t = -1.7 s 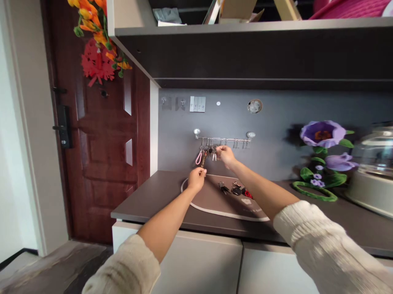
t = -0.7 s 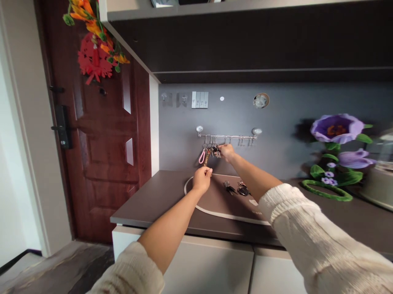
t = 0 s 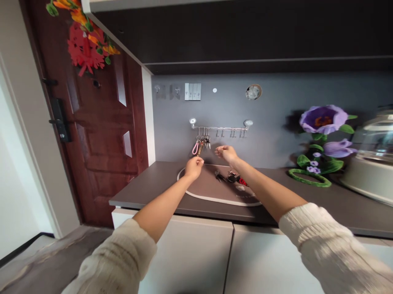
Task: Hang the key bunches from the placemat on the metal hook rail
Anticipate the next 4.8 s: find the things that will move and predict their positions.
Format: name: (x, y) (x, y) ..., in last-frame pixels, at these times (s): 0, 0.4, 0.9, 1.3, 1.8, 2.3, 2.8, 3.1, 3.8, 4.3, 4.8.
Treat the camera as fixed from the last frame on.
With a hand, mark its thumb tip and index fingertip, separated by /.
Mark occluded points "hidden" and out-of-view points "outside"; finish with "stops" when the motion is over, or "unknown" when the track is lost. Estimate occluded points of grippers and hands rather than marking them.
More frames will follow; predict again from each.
small black-headed key bunch: (220, 177) (220, 177) (220, 177) (220, 177) (219, 173) (218, 172) (219, 172) (219, 169) (218, 142) stops
left hand: (202, 162)/(204, 162) (213, 169)/(214, 169) (216, 174)/(218, 174) (215, 174)/(216, 175) (215, 169)/(216, 170) (217, 166)/(217, 166) (217, 166)/(219, 166) (216, 163)/(217, 164) (213, 162)/(214, 165) stops
right hand: (218, 149)/(217, 150) (223, 163)/(222, 163) (226, 171)/(222, 169) (225, 172)/(221, 170) (221, 171)/(219, 170) (220, 167)/(220, 169) (222, 166)/(222, 168) (223, 164)/(223, 166) (221, 140)/(221, 140) (219, 137)/(219, 136) (219, 141)/(220, 140)

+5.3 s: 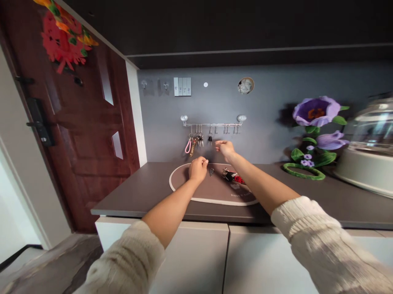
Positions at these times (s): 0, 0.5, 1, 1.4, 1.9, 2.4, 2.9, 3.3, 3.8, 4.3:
small key on a ring: (211, 171) (211, 171) (211, 171) (211, 171) (211, 165) (211, 161) (213, 161) (215, 158) (218, 157) (219, 151)
left hand: (207, 161)/(207, 163) (214, 171)/(211, 171) (213, 174)/(210, 177) (210, 173)/(208, 176) (204, 166)/(206, 168) (206, 162)/(208, 164) (207, 162)/(209, 164) (208, 162)/(211, 163) (213, 164)/(214, 165) (210, 163)/(212, 166)
right hand: (217, 145)/(216, 144) (221, 160)/(220, 159) (221, 163)/(219, 161) (221, 163)/(218, 162) (220, 163)/(218, 162) (214, 164)/(213, 160) (216, 161)/(215, 162) (219, 157)/(219, 158) (219, 153)/(220, 156) (221, 146)/(222, 150)

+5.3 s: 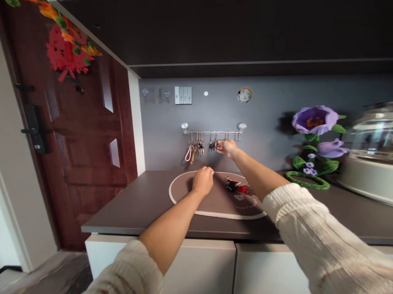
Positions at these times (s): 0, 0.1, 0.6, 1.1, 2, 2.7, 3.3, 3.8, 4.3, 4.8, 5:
key bunch with red strap: (242, 189) (242, 189) (242, 189) (242, 189) (242, 189) (242, 189) (241, 191) (242, 185) (242, 180) (241, 177) (240, 176)
left hand: (211, 172)/(213, 175) (211, 172)/(213, 175) (211, 172)/(213, 175) (210, 172)/(213, 175) (225, 173)/(227, 175) (222, 174)/(222, 174) (223, 174)/(223, 174) (225, 173)/(226, 174) (231, 173)/(231, 173) (243, 181)/(238, 179) (241, 179)/(237, 180)
right hand: (218, 142)/(218, 142) (218, 142)/(217, 143) (218, 145)/(218, 145) (221, 149)/(221, 148) (240, 166)/(240, 169) (243, 173)/(241, 174) (239, 187)/(241, 188) (239, 177)/(242, 181) (241, 171)/(242, 174) stops

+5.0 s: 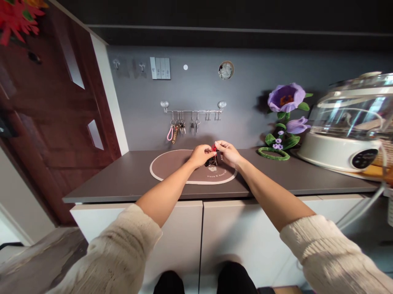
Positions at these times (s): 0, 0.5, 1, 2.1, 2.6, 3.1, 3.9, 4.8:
key bunch with red strap: (214, 150) (212, 149) (207, 141) (208, 143) (212, 135) (209, 126) (206, 127) (206, 130)
left hand: (216, 153)/(214, 154) (213, 148)/(212, 150) (208, 139)/(207, 142) (208, 141)/(206, 142) (208, 139)/(206, 140) (202, 139)/(203, 144) (197, 139)/(200, 143) (197, 141)/(198, 145)
right hand: (216, 143)/(216, 146) (216, 142)/(216, 145) (213, 144)/(212, 145) (218, 138)/(217, 140) (216, 123)/(217, 126) (212, 117)/(212, 118) (209, 119)/(209, 120) (210, 133)/(210, 132)

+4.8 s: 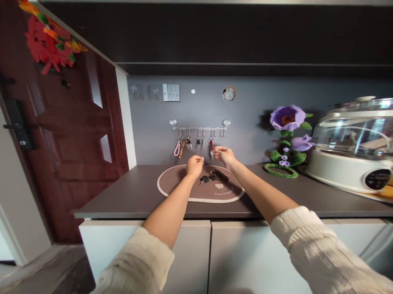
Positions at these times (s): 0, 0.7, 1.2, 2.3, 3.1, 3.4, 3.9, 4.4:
black keys with brown strap: (209, 177) (209, 177) (210, 180) (215, 176) (213, 168) (215, 169) (215, 165) (215, 147)
left hand: (203, 158)/(203, 161) (208, 168)/(208, 169) (207, 168)/(208, 169) (217, 167)/(216, 168) (215, 161)/(214, 160) (216, 161)/(215, 160) (213, 156)/(213, 155) (207, 154)/(208, 154)
right hand: (215, 150)/(215, 149) (219, 177)/(215, 175) (215, 176)/(211, 177) (218, 166)/(218, 167) (220, 164)/(218, 164) (220, 162)/(219, 163) (220, 156)/(220, 156) (219, 138)/(220, 139)

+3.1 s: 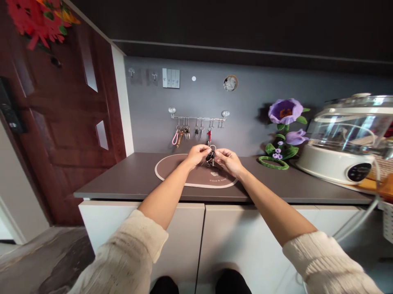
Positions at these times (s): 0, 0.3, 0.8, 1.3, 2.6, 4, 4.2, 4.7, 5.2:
black keys with brown strap: (211, 156) (212, 156) (212, 153) (214, 136) hidden (213, 137) stops
left hand: (213, 150)/(211, 150) (214, 150)/(213, 149) (211, 145)/(211, 144) (205, 143)/(206, 143) (205, 144)/(205, 145) (204, 158)/(205, 159) (203, 161)/(205, 162) (205, 163)/(205, 163) (208, 159)/(208, 158)
right hand: (217, 153)/(215, 153) (217, 151)/(216, 152) (218, 145)/(218, 145) (218, 128)/(219, 129) unknown

